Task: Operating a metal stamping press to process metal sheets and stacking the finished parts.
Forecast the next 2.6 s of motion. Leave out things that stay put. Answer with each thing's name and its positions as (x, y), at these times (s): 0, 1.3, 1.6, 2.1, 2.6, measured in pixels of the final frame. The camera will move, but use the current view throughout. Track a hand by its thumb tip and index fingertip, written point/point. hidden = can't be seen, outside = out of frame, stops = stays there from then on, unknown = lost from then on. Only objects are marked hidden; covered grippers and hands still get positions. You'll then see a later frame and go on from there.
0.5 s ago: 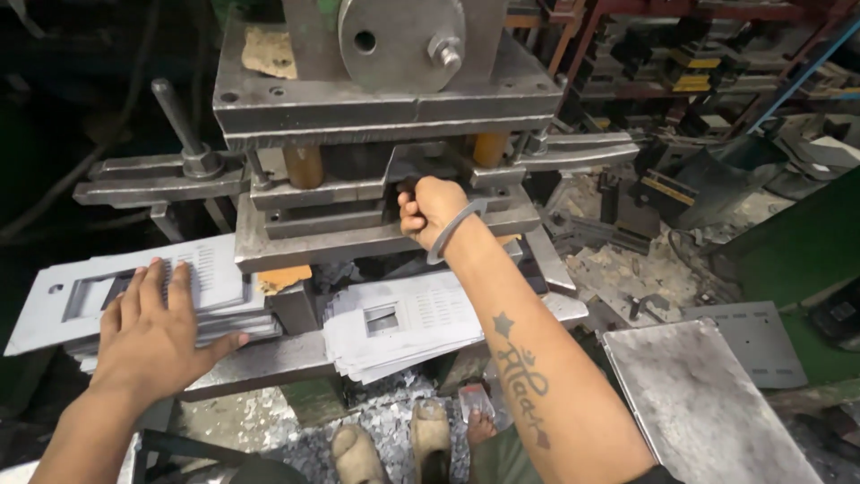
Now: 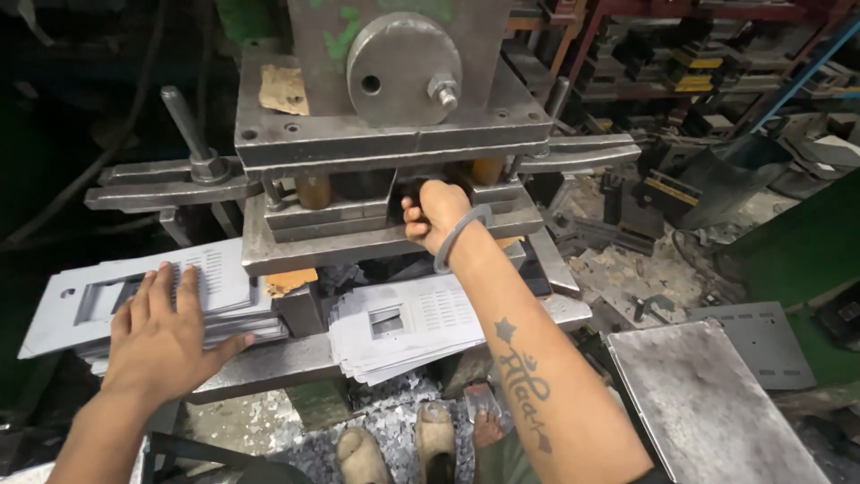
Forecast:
slotted metal sheet: (419, 183) (408, 313) stops
slotted metal sheet: (137, 292) (227, 353) (371, 311) (431, 180) (421, 171)
left hand: (247, 331)/(184, 273) (157, 470)/(182, 400) (295, 363)/(295, 309) (229, 291)/(191, 260) (232, 294)/(192, 263)
right hand: (424, 200)/(410, 189) (369, 447)/(350, 442) (399, 338)/(396, 330) (416, 224)/(404, 218) (424, 194)/(407, 190)

